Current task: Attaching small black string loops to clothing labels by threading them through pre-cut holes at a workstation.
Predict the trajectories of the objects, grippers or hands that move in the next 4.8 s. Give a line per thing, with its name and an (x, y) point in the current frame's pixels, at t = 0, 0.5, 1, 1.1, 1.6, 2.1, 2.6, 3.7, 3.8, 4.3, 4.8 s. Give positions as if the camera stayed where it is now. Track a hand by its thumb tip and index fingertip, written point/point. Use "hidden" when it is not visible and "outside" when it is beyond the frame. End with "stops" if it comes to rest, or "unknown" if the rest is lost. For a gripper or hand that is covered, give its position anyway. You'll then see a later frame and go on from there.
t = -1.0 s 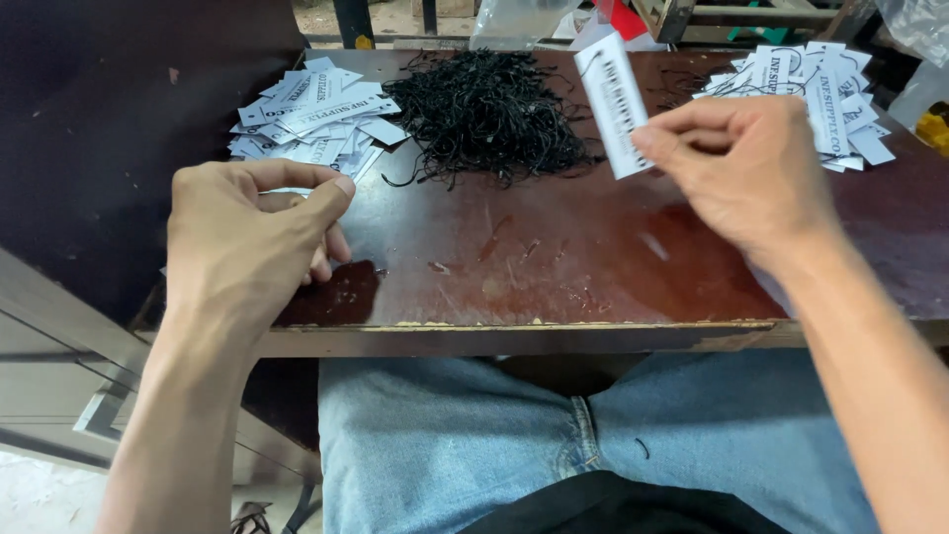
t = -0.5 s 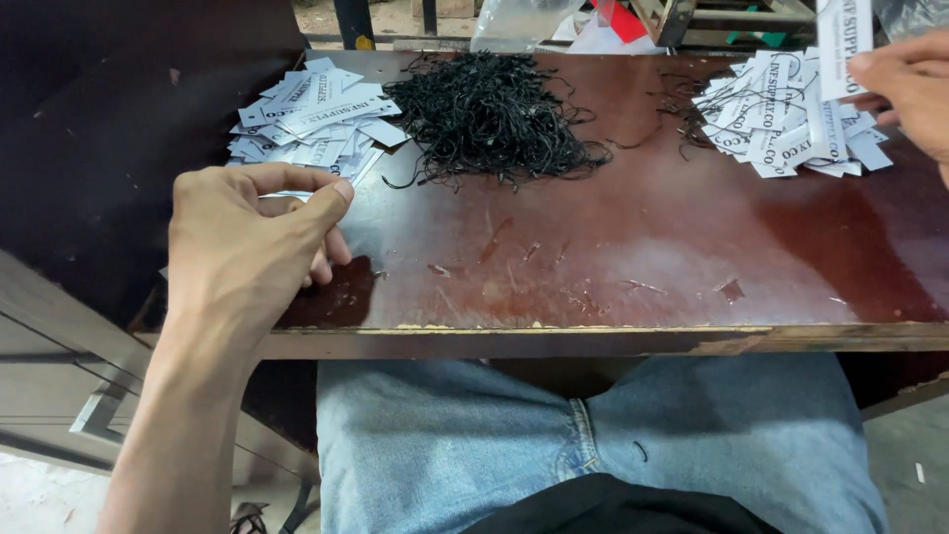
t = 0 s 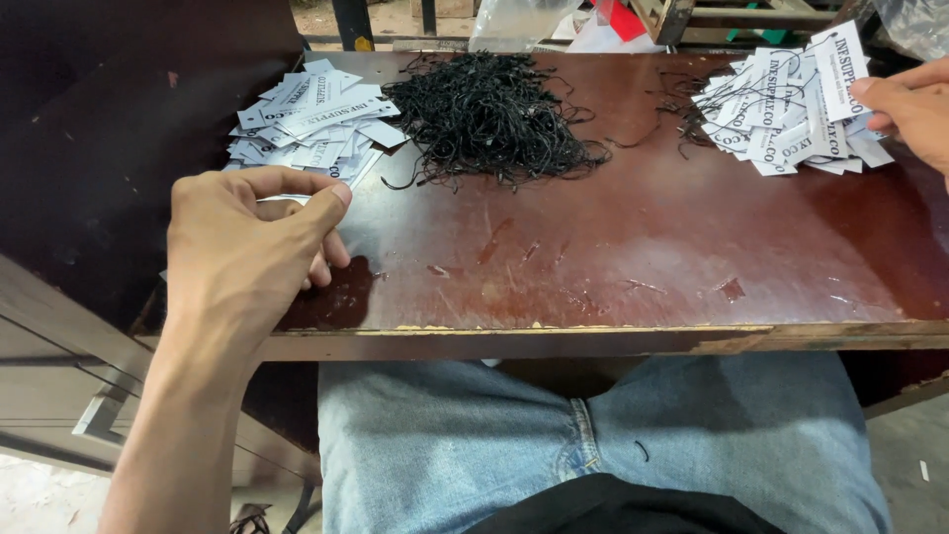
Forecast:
white printed clothing label with black string loop: (841, 71) (820, 104) stops
small black string loop: hidden hidden hidden hidden (410, 178) (454, 159) (379, 148) (329, 188) (340, 198) (323, 187) (408, 198)
left hand: (350, 187)/(351, 203) (350, 192)/(353, 206) (349, 197)/(358, 217) (348, 200)/(361, 213) (371, 183)/(386, 188) (448, 141)/(456, 164) (380, 99)/(386, 132) (330, 133)/(332, 157) (335, 150)/(347, 180) (322, 141)/(330, 167) (342, 198)/(356, 216)
right hand: (857, 84)/(870, 90) (858, 74)/(872, 85) (612, 125)/(617, 113) (540, 144)/(542, 111) (418, 164)/(426, 168) (452, 119)/(458, 126) (495, 116)/(492, 93) (484, 130)/(460, 114) (508, 133)/(460, 108) (450, 147)/(453, 147) (552, 109)/(552, 107)

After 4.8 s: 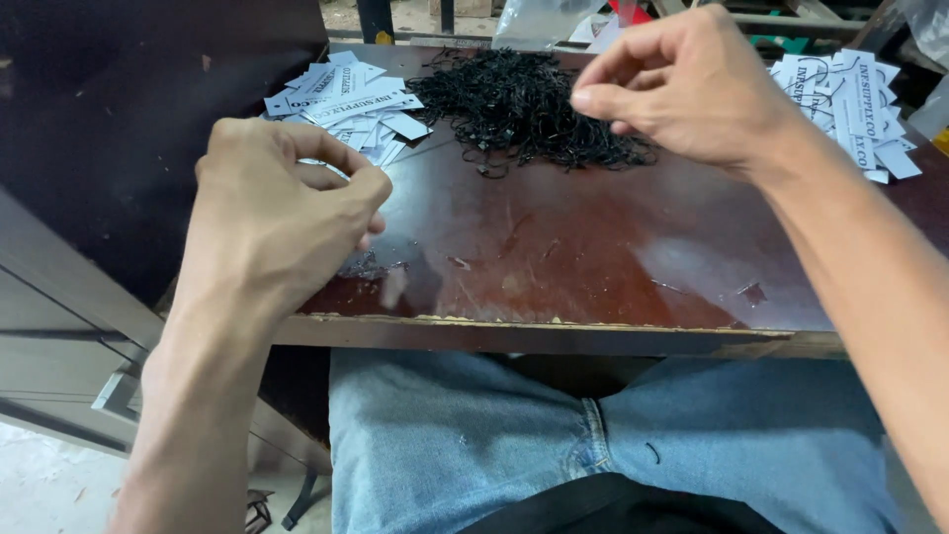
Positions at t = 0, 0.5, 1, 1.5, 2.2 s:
small black string loop: (435, 190) (507, 203) (514, 210) stops
left hand: (371, 187)/(383, 205) (507, 193)/(507, 219) (480, 167)/(482, 192) (368, 100)/(363, 72) (360, 111)/(382, 111)
right hand: (579, 107)/(578, 106) (525, 207)/(506, 179) (495, 189)/(492, 189) (507, 182)/(512, 187) (509, 181)/(512, 185)

